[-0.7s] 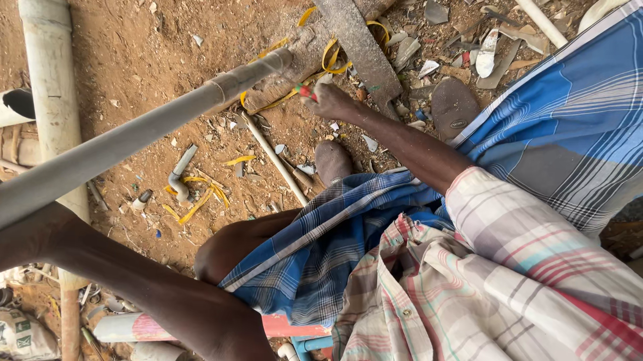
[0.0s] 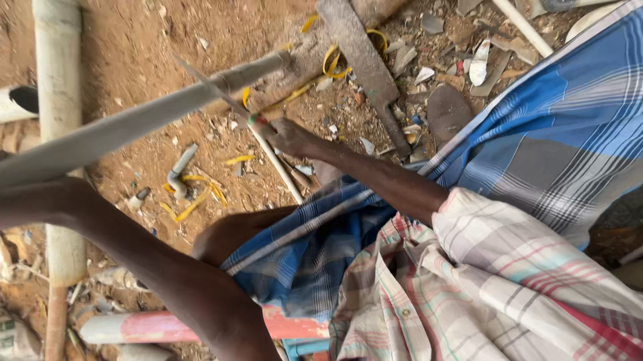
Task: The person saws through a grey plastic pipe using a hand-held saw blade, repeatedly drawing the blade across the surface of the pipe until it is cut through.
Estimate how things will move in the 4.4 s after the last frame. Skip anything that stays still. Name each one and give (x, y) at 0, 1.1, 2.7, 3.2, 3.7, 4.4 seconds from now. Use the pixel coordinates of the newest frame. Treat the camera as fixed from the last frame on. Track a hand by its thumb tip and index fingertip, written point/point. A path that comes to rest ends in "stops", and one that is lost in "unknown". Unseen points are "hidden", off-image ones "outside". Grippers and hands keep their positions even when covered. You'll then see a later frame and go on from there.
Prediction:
long grey plastic pipe: (116, 131) (126, 141) hidden hidden (145, 107) (125, 111)
saw blade with red and green handle: (229, 100) (271, 85) (275, 80) (243, 69) (237, 97) (223, 105)
left hand: outside/(12, 178) outside unknown
right hand: (267, 126)/(281, 144) (288, 106)/(299, 122) (280, 98)/(284, 119) (257, 107)/(270, 120) (251, 125)/(258, 135) (250, 132)/(259, 148)

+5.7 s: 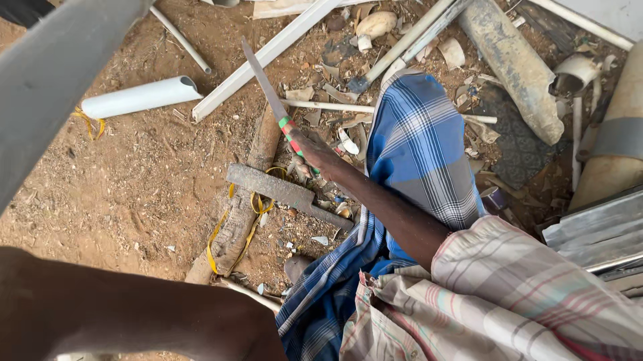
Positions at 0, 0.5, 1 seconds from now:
saw blade with red and green handle: (273, 100) (251, 173) (253, 171)
right hand: (291, 131)/(293, 150) (274, 190)/(285, 202) (274, 188)/(283, 184)

